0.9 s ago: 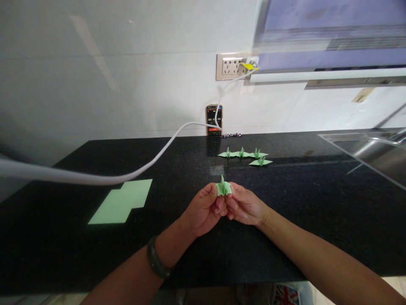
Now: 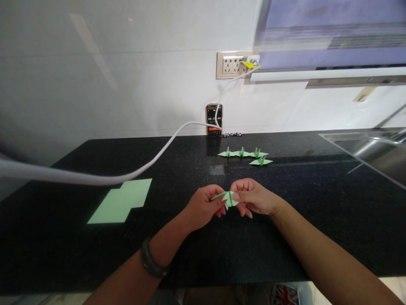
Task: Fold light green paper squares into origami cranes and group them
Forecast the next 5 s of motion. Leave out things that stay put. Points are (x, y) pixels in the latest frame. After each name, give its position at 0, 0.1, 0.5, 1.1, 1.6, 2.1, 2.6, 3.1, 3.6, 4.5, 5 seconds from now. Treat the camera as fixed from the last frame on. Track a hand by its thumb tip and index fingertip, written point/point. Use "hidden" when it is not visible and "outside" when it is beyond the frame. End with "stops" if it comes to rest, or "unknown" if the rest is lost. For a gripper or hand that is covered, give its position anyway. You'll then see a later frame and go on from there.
left hand: (228, 197)/(227, 201) (227, 197)/(227, 201) (229, 207)/(228, 217) (220, 197)/(224, 208) (219, 196)/(224, 209) (220, 199)/(224, 210) (221, 200)/(225, 210) (221, 198)/(226, 209) (221, 192)/(223, 196) stops
right hand: (232, 196)/(234, 200) (230, 198)/(234, 202) (227, 203)/(230, 209) (231, 192)/(227, 200) (230, 190)/(225, 202) (231, 191)/(227, 203) (231, 191)/(227, 203) (231, 190)/(226, 204) (232, 192)/(230, 197) (231, 192)/(228, 195) (231, 191)/(228, 194)

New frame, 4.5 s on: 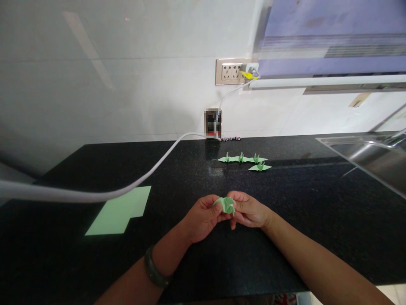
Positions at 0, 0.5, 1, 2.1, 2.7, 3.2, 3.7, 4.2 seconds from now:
left hand: (222, 205)/(224, 206) (221, 204)/(225, 207) (222, 205)/(226, 205) (222, 205)/(225, 207) (219, 200)/(223, 209) (218, 205)/(219, 209) (216, 208)/(218, 210) (215, 199)/(224, 215)

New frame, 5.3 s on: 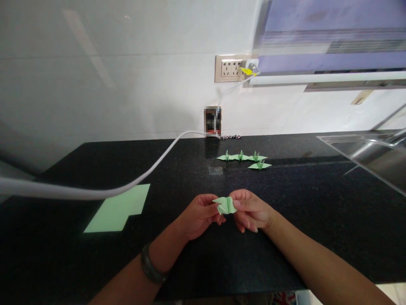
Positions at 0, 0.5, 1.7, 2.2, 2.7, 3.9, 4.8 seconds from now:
light green origami crane: (227, 205) (226, 206) (228, 207) (228, 207) (226, 197) (221, 198) (224, 203)
left hand: (221, 207)/(222, 208) (220, 210)/(222, 215) (223, 211)/(223, 213) (222, 209)/(223, 210) (219, 199)/(221, 206) (216, 193)/(217, 198) (222, 199)/(220, 203)
right hand: (233, 202)/(229, 207) (234, 205)/(230, 205) (235, 203)/(230, 206) (235, 203)/(230, 204) (232, 194)/(228, 198) (227, 201)/(225, 206) (228, 197)/(224, 198)

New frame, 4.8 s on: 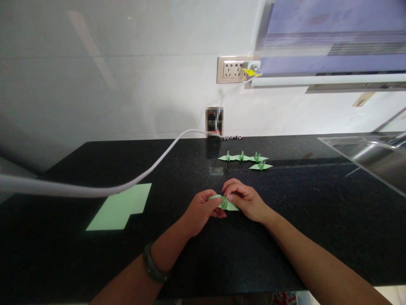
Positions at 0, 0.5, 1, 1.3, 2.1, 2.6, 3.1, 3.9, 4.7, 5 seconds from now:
left hand: (222, 199)/(221, 203) (224, 202)/(222, 198) (222, 209)/(221, 197) (223, 207)/(221, 197) (225, 205)/(220, 197) (226, 204)/(218, 198) (222, 199)/(219, 198) (223, 198)/(221, 202) (221, 202)/(227, 213) (220, 203)/(226, 208)
right hand: (229, 197)/(225, 198) (229, 198)/(226, 201) (228, 199)/(224, 201) (227, 198)/(224, 198) (227, 196)/(224, 198) (227, 199)/(221, 198) (230, 198)/(224, 199) (225, 200)/(227, 205) stops

